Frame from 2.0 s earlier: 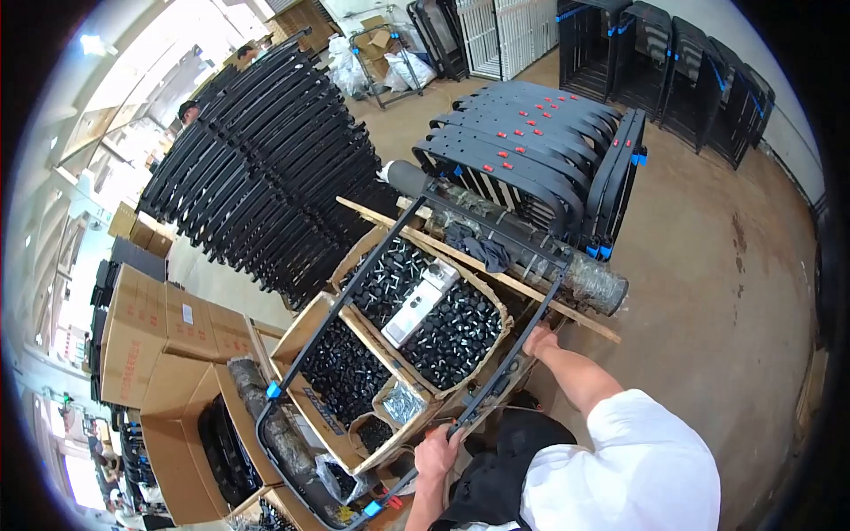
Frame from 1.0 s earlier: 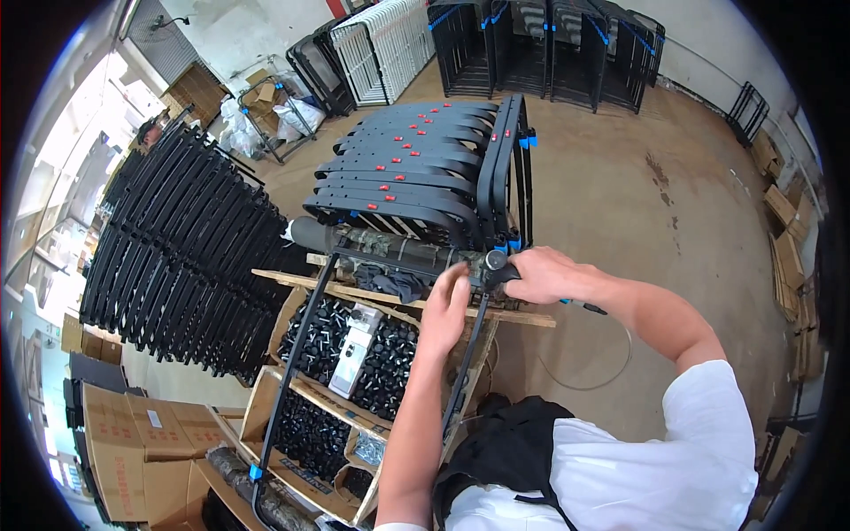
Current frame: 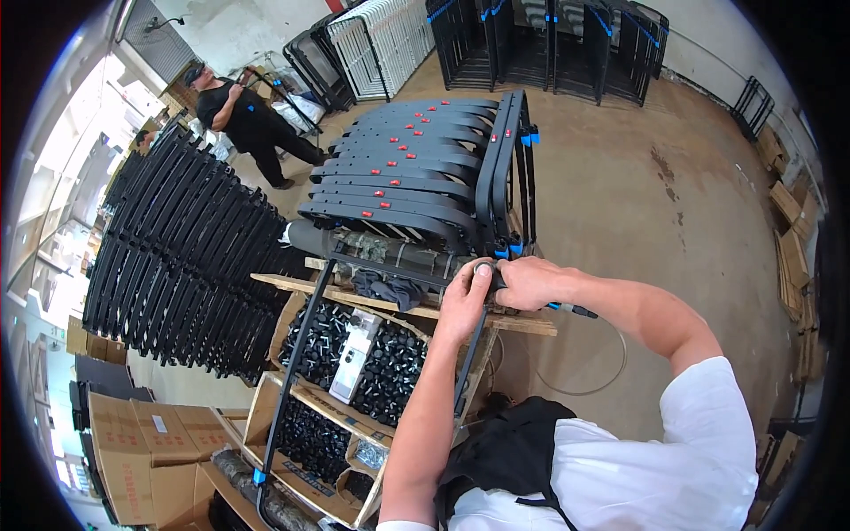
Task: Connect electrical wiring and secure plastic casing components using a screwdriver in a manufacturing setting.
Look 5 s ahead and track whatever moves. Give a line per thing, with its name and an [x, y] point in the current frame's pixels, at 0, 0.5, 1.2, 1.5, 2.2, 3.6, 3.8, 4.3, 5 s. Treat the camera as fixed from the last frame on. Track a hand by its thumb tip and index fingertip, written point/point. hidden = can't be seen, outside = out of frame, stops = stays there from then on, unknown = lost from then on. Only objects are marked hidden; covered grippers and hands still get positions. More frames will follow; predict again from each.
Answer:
black pneumatic drill: [493, 277] [501, 274] [405, 249] [304, 232] [301, 234] [254, 352] [246, 376] stops
left hand: [486, 268]/[487, 262] [495, 264]/[499, 260] [386, 230]/[407, 233] [290, 220]/[308, 221] [286, 223]/[302, 221] [236, 337]/[251, 334] [229, 365]/[244, 363] [232, 370]/[246, 366] [235, 370]/[249, 362]
right hand: [504, 296]/[514, 286] [517, 298]/[528, 296] [409, 276]/[430, 277] [315, 248]/[330, 251] [311, 245]/[326, 245] [261, 360]/[276, 351] [255, 385]/[270, 377] [258, 391]/[271, 384] [268, 390]/[273, 388]

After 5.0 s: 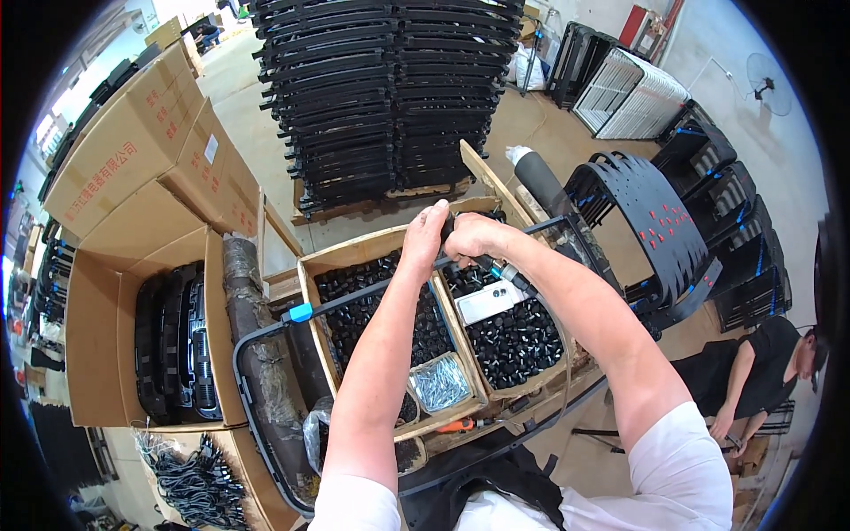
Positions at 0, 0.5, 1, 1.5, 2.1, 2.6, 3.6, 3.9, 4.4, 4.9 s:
black pneumatic drill: [448, 228] [488, 280] [556, 443] [546, 449] [546, 451] [546, 452] [427, 428] [345, 395] [336, 381] [330, 374]
left hand: [441, 203]/[451, 211] [490, 254]/[493, 263] [558, 427]/[556, 426] [547, 431]/[545, 428] [548, 444]/[545, 438] [549, 445]/[545, 439] [409, 406]/[417, 403] [331, 373]/[333, 381] [321, 360]/[323, 368] [320, 354]/[317, 362]
right hand: [454, 257]/[458, 259] [494, 306]/[505, 304] [560, 461]/[571, 451] [556, 464]/[566, 458] [551, 467]/[553, 443] [552, 468]/[551, 455] [450, 448]/[436, 415] [365, 417]/[346, 384] [349, 399]/[337, 365] [344, 399]/[331, 358]

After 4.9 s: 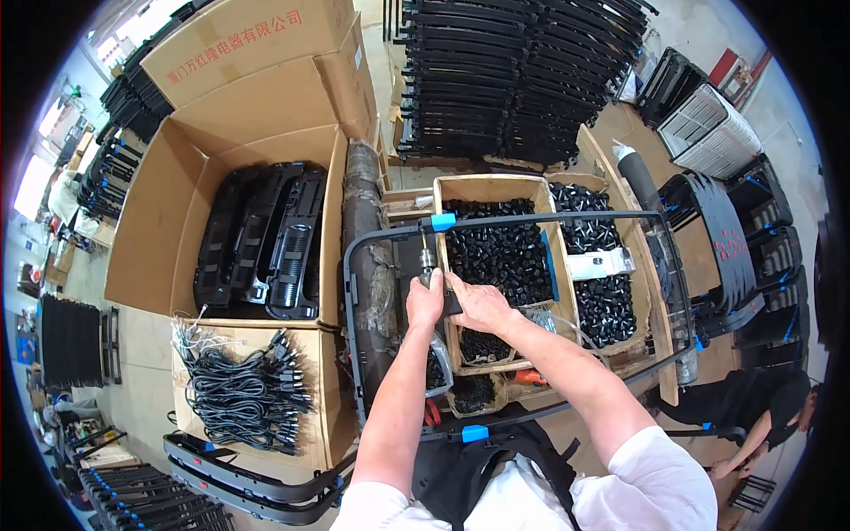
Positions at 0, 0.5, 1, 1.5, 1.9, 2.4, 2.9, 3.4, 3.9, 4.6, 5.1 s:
black pneumatic drill: [442, 292] [442, 287] [441, 288] [443, 291] [450, 304] [461, 297] [461, 295] [466, 287] [468, 279] [468, 277] [472, 285]
left hand: [438, 269]/[424, 280] [439, 264]/[418, 275] [441, 265]/[419, 276] [441, 271]/[416, 281] [447, 281]/[426, 293] [459, 277]/[437, 290] [459, 274]/[438, 286] [463, 267]/[439, 275] [464, 260]/[440, 268] [469, 263]/[446, 271] [470, 270]/[446, 277]
right hand: [452, 319]/[452, 275] [449, 314]/[453, 265] [450, 316]/[449, 289] [451, 321]/[451, 293] [460, 330]/[458, 298] [471, 324]/[473, 287] [472, 322]/[474, 285] [473, 316]/[474, 271] [474, 309]/[473, 263] [478, 311]/[471, 278] [476, 318]/[471, 283]

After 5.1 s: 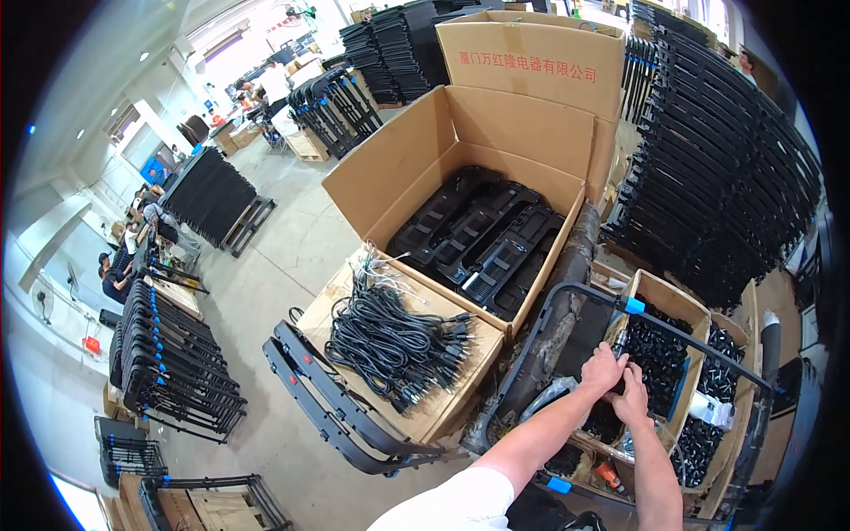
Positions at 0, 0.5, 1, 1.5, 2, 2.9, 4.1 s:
black pneumatic drill: [620, 369] [596, 455] [502, 524] [504, 517] [507, 508] [501, 501] [511, 515]
left hand: [626, 356]/[604, 352] [606, 454]/[590, 444] [513, 511]/[507, 512] [520, 499]/[512, 501] [522, 488]/[513, 488] [516, 481]/[511, 480] [527, 493]/[518, 496]
right hand: [608, 397]/[622, 366] [581, 495]/[607, 465] outside/[516, 526] outside/[526, 514] [504, 530]/[533, 505] [500, 523]/[511, 509] outside/[532, 517]

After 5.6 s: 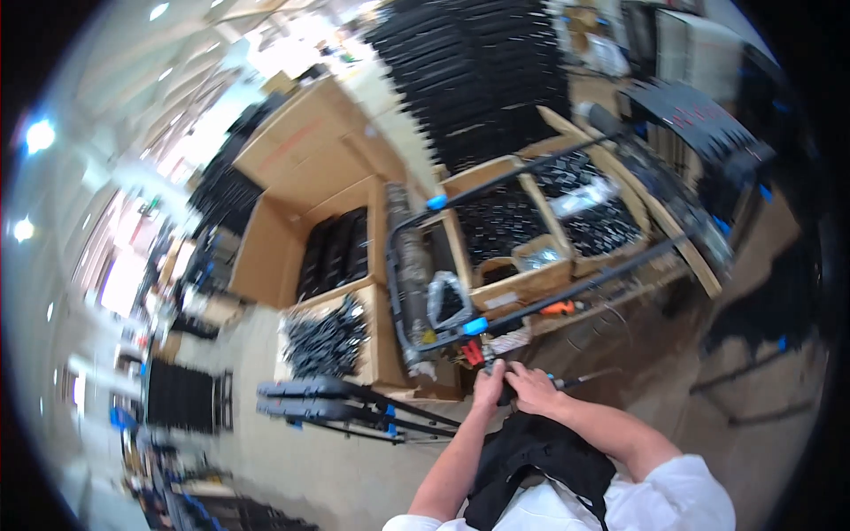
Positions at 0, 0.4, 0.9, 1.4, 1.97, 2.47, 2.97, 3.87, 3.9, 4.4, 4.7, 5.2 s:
black pneumatic drill: [503, 385] [500, 388] [542, 387] [650, 358] [735, 351] [792, 366] [804, 212] stops
black screw-in foot: hidden hidden hidden hidden hidden hidden hidden [597, 239] [597, 236] [596, 202] [603, 138] [615, 138]
black screw-in foot: hidden hidden hidden hidden hidden hidden hidden [610, 232] [607, 234] [639, 231] [642, 242] [667, 255]
left hand: [498, 360]/[501, 368] [510, 365]/[514, 377] [532, 392]/[534, 403] [533, 364]/[534, 374] [587, 340]/[581, 351] [615, 322]/[612, 327] [576, 244]/[574, 241] [587, 244]/[589, 234] [591, 242]/[594, 232] [602, 198]/[604, 200] [604, 139]/[602, 136] [609, 138]/[615, 132]
right hand: [520, 398]/[507, 377] [524, 406]/[518, 381] [552, 415]/[557, 390] [629, 384]/[649, 373] [721, 381]/[725, 382] [777, 388]/[787, 390] [714, 323]/[718, 311] [605, 234]/[606, 232] [603, 237]/[605, 234] [636, 229]/[637, 235] [646, 245]/[646, 245] [668, 259]/[668, 255]

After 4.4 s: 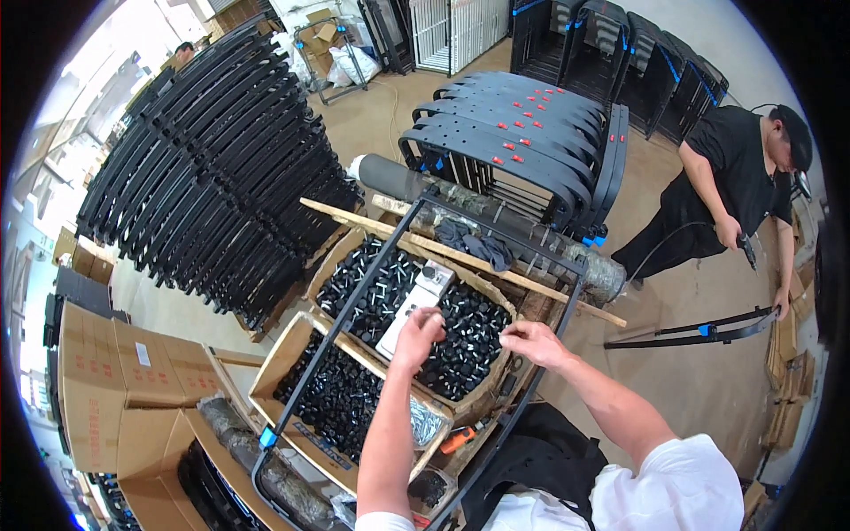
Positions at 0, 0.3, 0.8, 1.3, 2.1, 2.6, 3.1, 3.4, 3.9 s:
black screw-in foot: [436, 323] [400, 216] [412, 205] [398, 206] [411, 203] [403, 205] [410, 203] stops
black screw-in foot: [510, 336] [523, 354] [557, 346] [587, 280] [585, 276] [583, 282] [583, 277] [585, 284] [590, 283]
left hand: [442, 317]/[443, 310] [403, 219]/[397, 211] [407, 209]/[412, 195] [404, 206]/[399, 193] [410, 202]/[410, 193] stops
right hand: [508, 341]/[507, 337] [531, 360]/[526, 350] [562, 354]/[556, 342] [591, 290]/[587, 276] [580, 281]/[585, 274] [582, 288]/[592, 275] [580, 282]/[596, 278] [598, 292]/[602, 287] [601, 296]/[601, 293]

